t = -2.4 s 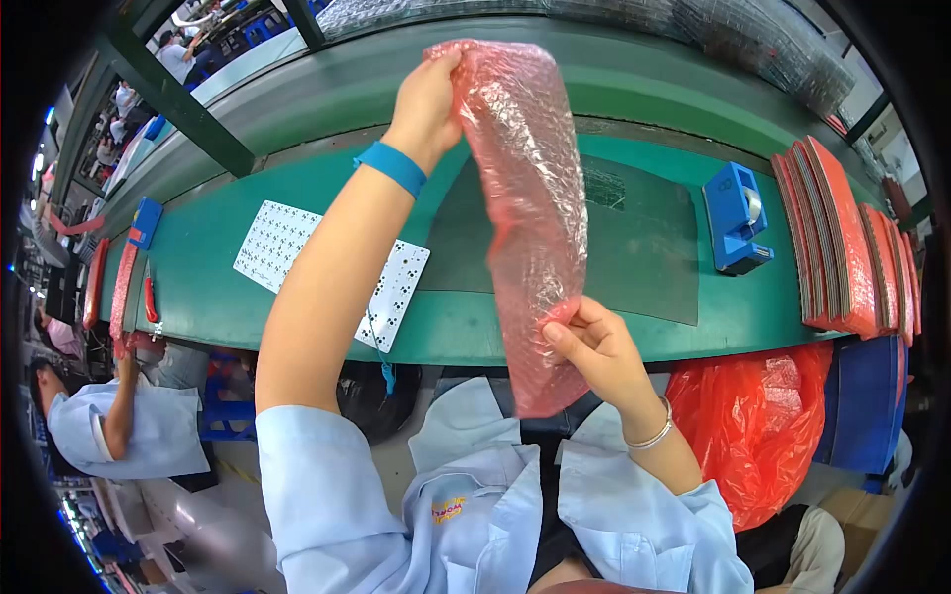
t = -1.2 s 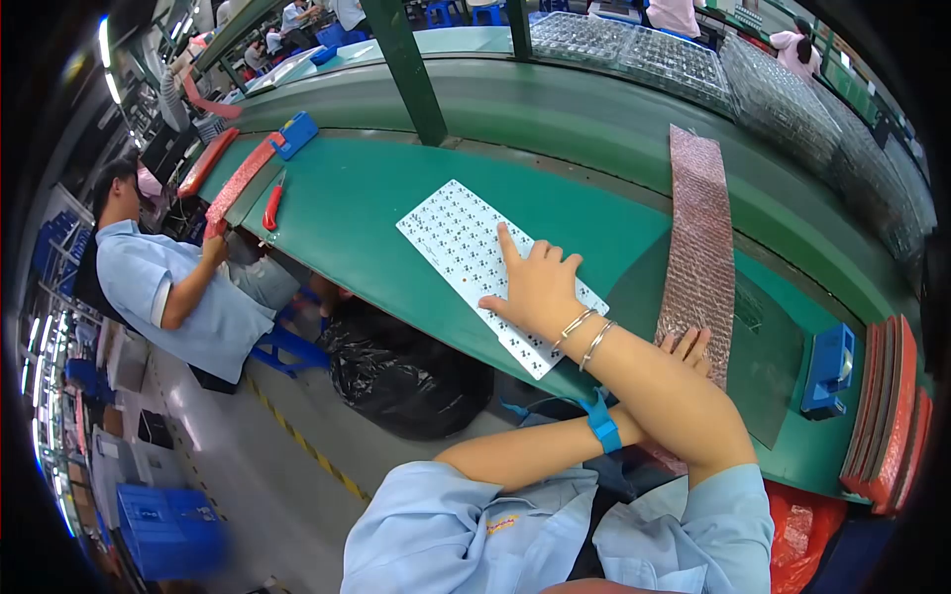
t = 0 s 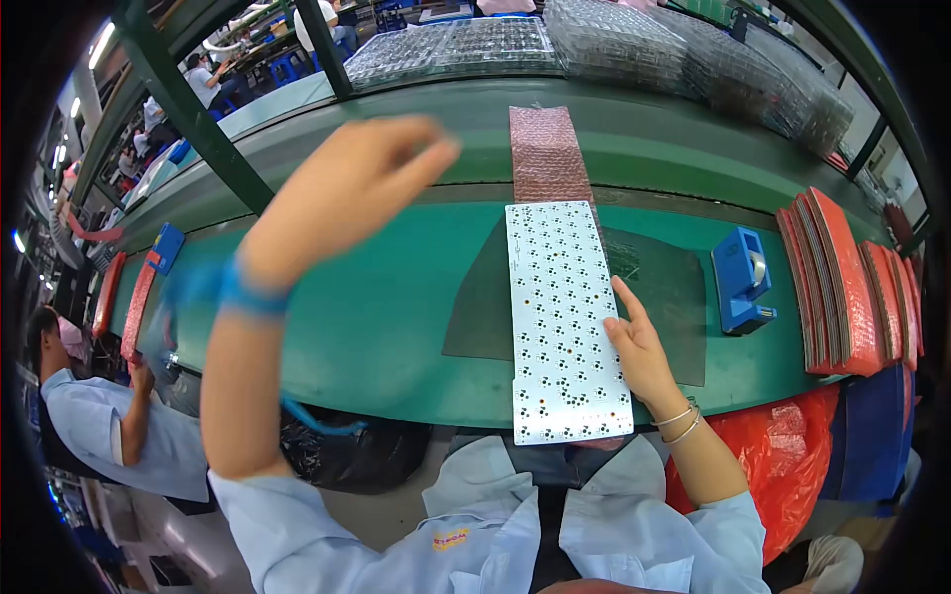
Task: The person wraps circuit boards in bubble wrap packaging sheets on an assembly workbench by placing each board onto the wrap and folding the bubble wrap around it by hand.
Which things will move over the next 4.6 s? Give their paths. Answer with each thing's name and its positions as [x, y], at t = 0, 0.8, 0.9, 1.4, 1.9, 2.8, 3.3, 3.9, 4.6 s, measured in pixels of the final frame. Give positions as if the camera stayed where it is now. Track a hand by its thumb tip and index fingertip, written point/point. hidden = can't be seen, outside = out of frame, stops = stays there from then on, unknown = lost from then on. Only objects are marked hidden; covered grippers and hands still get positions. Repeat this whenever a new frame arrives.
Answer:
pink bubble wrap sheet: [553, 186] [560, 189] [559, 189] [566, 179] [576, 312] [566, 267] stops
white circuit board: [565, 316] [579, 325] [577, 322] [568, 316] [571, 270] stops
left hand: [448, 163]/[441, 166] [542, 161]/[531, 156] [544, 160]/[535, 157] [554, 126]/[558, 123] [548, 417]/[566, 364] [572, 350]/[561, 329] [574, 313]/[557, 310] [620, 267]/[620, 267] [768, 422]/[802, 410]
right hand: [608, 326]/[611, 286] [624, 339]/[626, 296] [620, 339]/[622, 299] [591, 356]/[613, 312] [596, 354]/[604, 303] [589, 343]/[588, 315] [581, 296]/[599, 301] [583, 285]/[581, 289] [573, 290]/[568, 293]

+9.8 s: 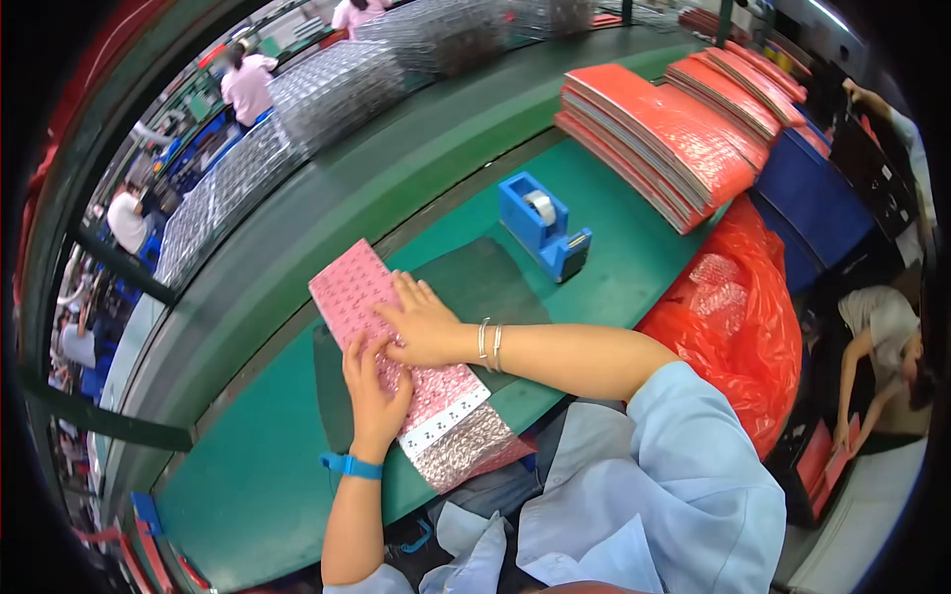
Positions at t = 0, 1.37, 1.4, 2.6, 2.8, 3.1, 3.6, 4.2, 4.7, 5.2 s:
left hand: [404, 375]/[389, 338] [378, 373]/[363, 349] [379, 374]/[365, 349] [393, 381]/[359, 344] [392, 387]/[361, 339] [404, 401]/[377, 347] [402, 401]/[378, 346] [390, 387]/[370, 341] [395, 390]/[374, 346] [396, 394]/[369, 342]
right hand: [391, 340]/[380, 300] [379, 336]/[374, 336] [380, 335]/[375, 335] [373, 326]/[375, 326] [375, 328]/[379, 326] [381, 332]/[385, 326] stops

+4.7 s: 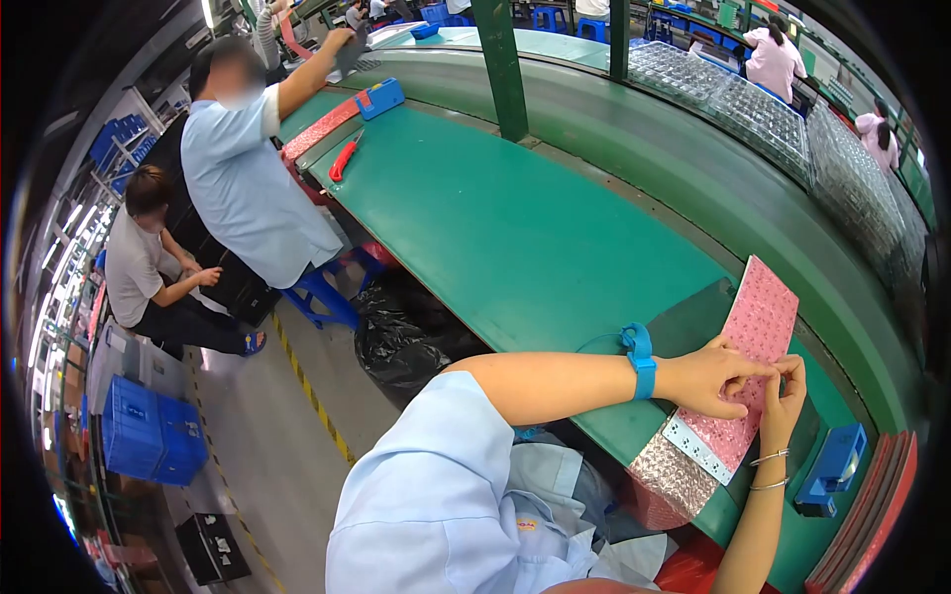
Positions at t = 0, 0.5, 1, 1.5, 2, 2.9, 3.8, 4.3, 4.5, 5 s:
left hand: [736, 408]/[774, 379] [736, 411]/[776, 374] [718, 443]/[769, 382] [713, 450]/[761, 377] [733, 392]/[758, 350] [723, 423]/[747, 348] unknown
right hand: [771, 372]/[773, 373] [771, 373]/[774, 374] [768, 378]/[774, 374] [760, 381]/[765, 358] [748, 372]/[767, 349] [737, 304]/[768, 291] unknown

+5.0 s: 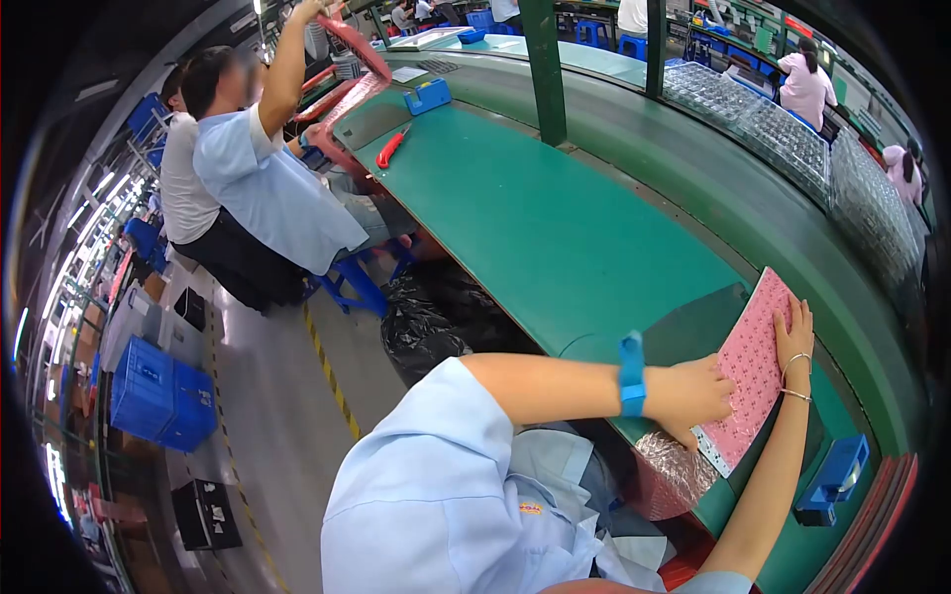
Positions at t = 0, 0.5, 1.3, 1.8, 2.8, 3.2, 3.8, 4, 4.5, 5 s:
left hand: [706, 442]/[729, 410] [762, 313]/[763, 298] [754, 335]/[763, 309] [762, 312]/[771, 294] [774, 492]/[772, 588] [776, 489]/[782, 570] [751, 319]/[764, 307] [750, 326]/[763, 315] [751, 336]/[766, 323] [753, 336]/[768, 324]

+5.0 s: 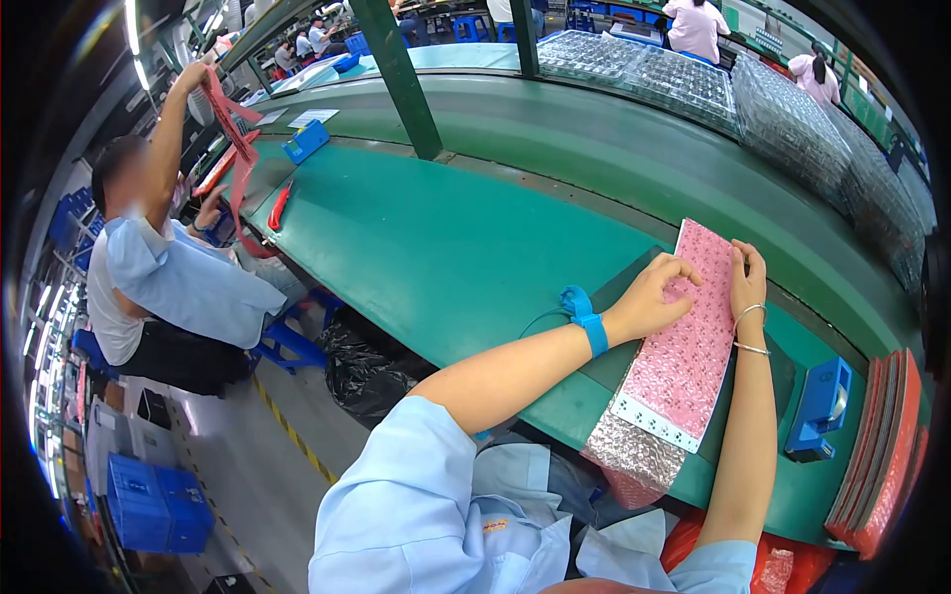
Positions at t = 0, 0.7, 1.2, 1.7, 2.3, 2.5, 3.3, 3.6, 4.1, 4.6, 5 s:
left hand: [683, 302]/[697, 285] [684, 308]/[697, 292] [684, 310]/[697, 296] [685, 311]/[698, 298] [684, 320]/[700, 302] [688, 327]/[705, 310] [677, 370]/[697, 329] [681, 397]/[701, 346] [654, 439]/[700, 398] [650, 445]/[693, 402] [649, 428]/[682, 375]

